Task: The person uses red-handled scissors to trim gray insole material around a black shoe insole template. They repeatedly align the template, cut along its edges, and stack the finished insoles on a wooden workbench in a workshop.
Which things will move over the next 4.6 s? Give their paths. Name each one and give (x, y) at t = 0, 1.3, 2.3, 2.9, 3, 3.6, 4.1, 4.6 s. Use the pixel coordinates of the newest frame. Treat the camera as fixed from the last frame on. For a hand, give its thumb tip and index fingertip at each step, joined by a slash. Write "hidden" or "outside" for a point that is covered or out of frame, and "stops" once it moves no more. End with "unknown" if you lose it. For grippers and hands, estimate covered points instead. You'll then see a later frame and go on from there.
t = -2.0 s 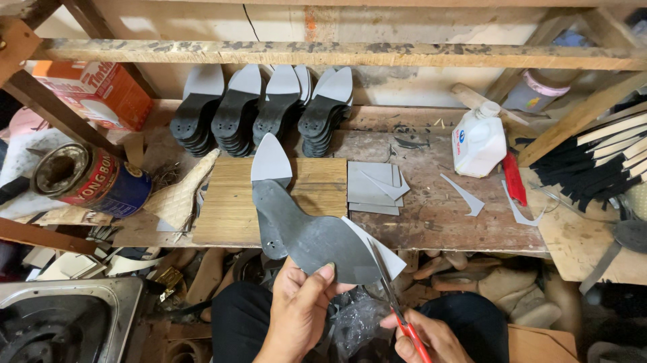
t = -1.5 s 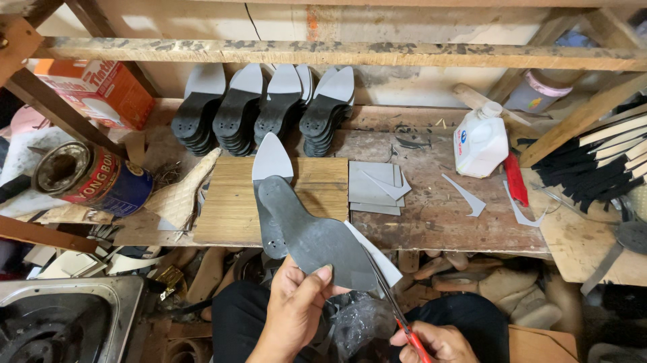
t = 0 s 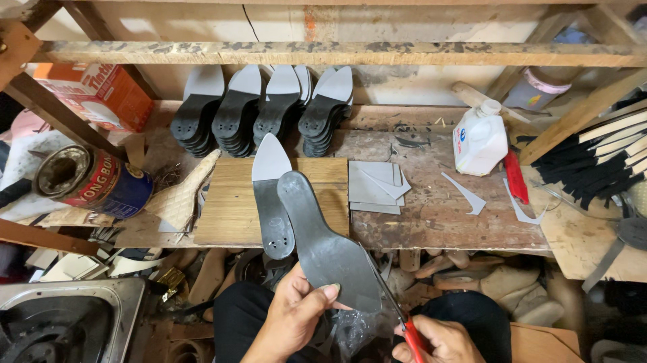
red-handled scissors: (402, 317) (466, 205) stops
black insole with gray toe: (323, 247) (373, 305) (270, 192) stops
black insole: hidden hidden hidden hidden hidden hidden outside (407, 207)
left hand: (334, 288)/(340, 261) (351, 342)/(364, 304) (304, 231)/(268, 198) (353, 233)/(344, 202) (358, 223)/(348, 194) (360, 217)/(353, 198) (361, 217)/(354, 198) (345, 223)/(361, 214)
right hand: (400, 351)/(400, 330) (412, 248)/(408, 245) (402, 241)/(400, 230) (390, 202)/(393, 185) (391, 208)/(394, 190) (388, 182)/(393, 170) outside (440, 290)/(431, 277)

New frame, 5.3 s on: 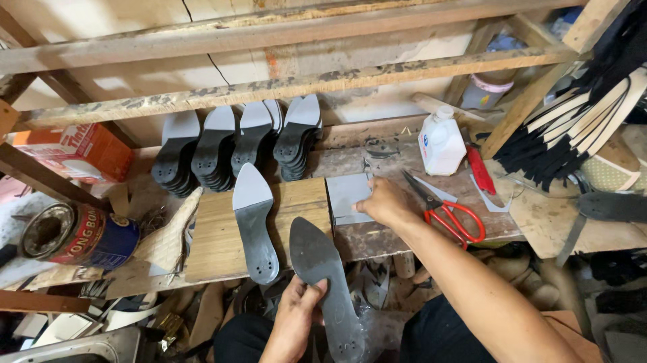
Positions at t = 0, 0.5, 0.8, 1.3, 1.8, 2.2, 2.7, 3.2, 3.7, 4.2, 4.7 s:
black insole: (328, 287) (338, 290) (329, 293) (342, 300) (356, 313) (355, 313) (353, 314) (347, 320) (349, 316) (361, 330) (368, 330)
gray square sheet: (349, 195) (350, 189) (379, 178) (399, 231) (401, 286) (399, 291) (403, 257) (384, 272) (414, 242) (390, 264) (382, 270)
left hand: (323, 282)/(328, 276) (331, 285)/(336, 277) (325, 286)/(331, 277) (338, 291)/(349, 285) (348, 304)/(363, 303) (350, 302)/(364, 300) (350, 307)/(363, 297) (341, 308)/(355, 303) (346, 309)/(356, 296) (360, 315)/(369, 301) (365, 315)/(373, 301)
right hand: (346, 206)/(364, 180) (343, 205)/(355, 183) (378, 189)/(373, 194) (414, 237)/(408, 200) (420, 239)/(419, 218) (416, 264)/(404, 255) (430, 254)/(432, 251) (442, 245)/(436, 230) (436, 252)/(429, 246) (418, 274)/(418, 263) (408, 280)/(408, 269)

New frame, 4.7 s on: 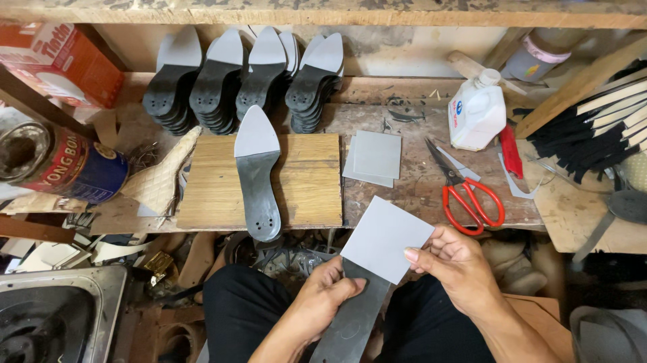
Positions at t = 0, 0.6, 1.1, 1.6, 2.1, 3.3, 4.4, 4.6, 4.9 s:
black insole: (362, 295) (364, 296) (364, 297) (366, 298) (368, 294) (368, 351) (384, 302) (374, 300) (386, 288)
gray square sheet: (387, 240) (385, 242) (385, 244) (386, 245) (385, 241) (368, 302) (373, 255) (362, 255) (357, 247)
left hand: (361, 281)/(370, 269) (363, 284)/(373, 269) (361, 267)/(372, 275) (360, 267)/(372, 275) (362, 268)/(375, 270) (357, 277)/(367, 277) (359, 247)/(371, 247) (351, 238)/(363, 239) (342, 268)/(361, 229)
right hand: (410, 252)/(411, 242) (408, 252)/(410, 244) (408, 255)/(409, 245) (408, 256)/(410, 244) (393, 274)/(395, 246) (378, 281)/(366, 277) (391, 265)/(380, 263) (382, 262)/(370, 266) (375, 253)/(362, 261)

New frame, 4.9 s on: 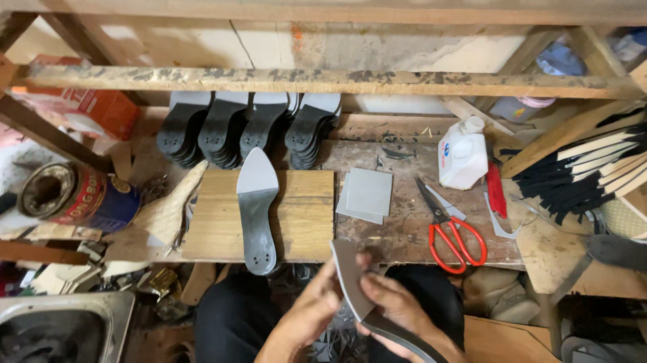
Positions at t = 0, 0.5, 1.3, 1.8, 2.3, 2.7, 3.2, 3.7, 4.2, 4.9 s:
red-handled scissors: (443, 222) (442, 220) (384, 313) (385, 318) (389, 323) (384, 325) (380, 312) (386, 316) (383, 306) (386, 309)
black insole: (376, 319) (342, 278) (338, 268) (348, 280) (344, 284) (337, 283) (344, 301) (341, 301) (347, 309) (342, 309)
gray square sheet: (350, 277) (319, 235) (314, 223) (329, 232) (330, 235) (327, 236) (343, 253) (343, 251) (355, 263) (353, 263)
left hand: (334, 300)/(355, 259) (322, 260)/(324, 239) (317, 243)/(314, 222) (331, 255)/(328, 237) (330, 257)/(328, 240) (326, 256)/(322, 243) (340, 275)/(338, 256) (337, 274)/(334, 259) (345, 286)/(344, 270) (344, 290)/(344, 273)
right hand: (367, 283)/(356, 290) (444, 255)/(457, 245) (394, 323)/(380, 334) (387, 343)/(379, 335) (389, 355)/(385, 346) (390, 358)/(378, 344) (383, 340)/(376, 334) (388, 348)/(381, 342) (389, 325)/(369, 324) (391, 330)/(375, 323)

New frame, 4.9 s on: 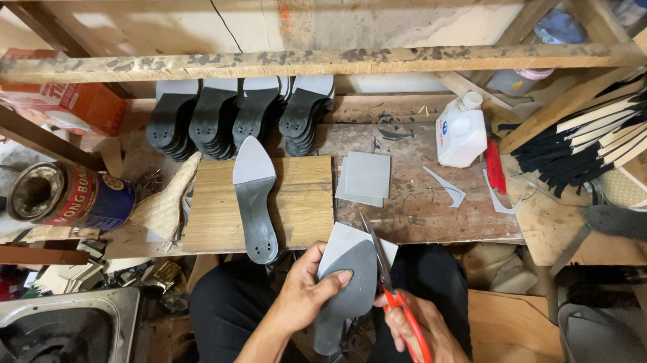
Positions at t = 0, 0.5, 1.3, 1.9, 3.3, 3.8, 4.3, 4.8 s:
red-handled scissors: (389, 291) (402, 305) (385, 287) (376, 288) (379, 292) (382, 293) (389, 296) (428, 219)
black insole: (346, 293) (325, 298) (300, 236) (289, 214) (311, 224) (321, 234) (322, 234) (313, 289)
gray square sheet: (354, 248) (346, 255) (334, 225) (335, 215) (357, 246) (370, 261) (349, 253) (329, 245)
left hand: (347, 274)/(346, 258) (336, 284)/(340, 267) (325, 224)/(323, 182) (313, 239)/(307, 218) (326, 259)/(322, 225) (332, 275)/(332, 236) (331, 277)/(331, 236) (310, 265)/(319, 255)
right hand: (395, 310)/(378, 304) (413, 327)/(406, 327) (396, 305)/(387, 313) (382, 306)/(373, 310) (387, 314)/(376, 313) (385, 318)/(381, 316) (420, 314)/(391, 318) (425, 234)/(441, 236)

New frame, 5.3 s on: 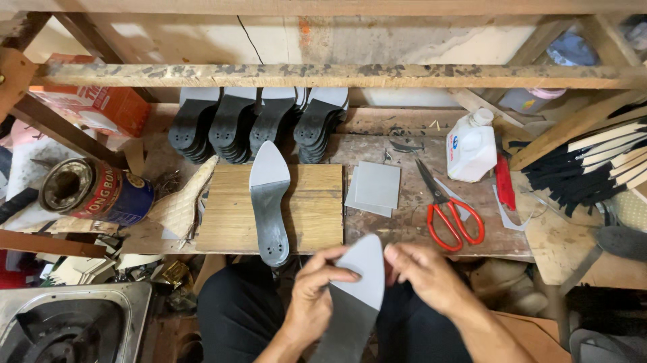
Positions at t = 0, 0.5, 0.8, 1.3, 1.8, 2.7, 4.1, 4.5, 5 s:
black insole: (352, 308) (336, 259) (273, 201) (260, 199) (262, 204) stops
black insole: hidden hidden hidden hidden hidden outside (345, 296) (351, 312) (354, 315)
gray square sheet: (362, 270) (346, 214) (270, 162) (255, 170) stops
gray square sheet: (377, 186) (377, 186) (377, 186) (377, 186) (377, 186) (377, 186) (386, 216) (374, 251) (376, 254)
left hand: (338, 286)/(355, 278) (317, 265)/(319, 246) (269, 212)/(257, 197) (284, 228)/(269, 202) (351, 223)/(346, 200) (349, 215)/(346, 201) (348, 289)/(358, 277) (355, 301)/(364, 285) (360, 304)/(367, 288)
right hand: (392, 247)/(390, 259) (395, 231)/(390, 226) (390, 232)/(389, 221) (388, 235)/(388, 225) (381, 225)/(381, 219) (593, 112)/(599, 79) (420, 215)/(413, 200) (402, 240)/(392, 229) (401, 242)/(393, 231)

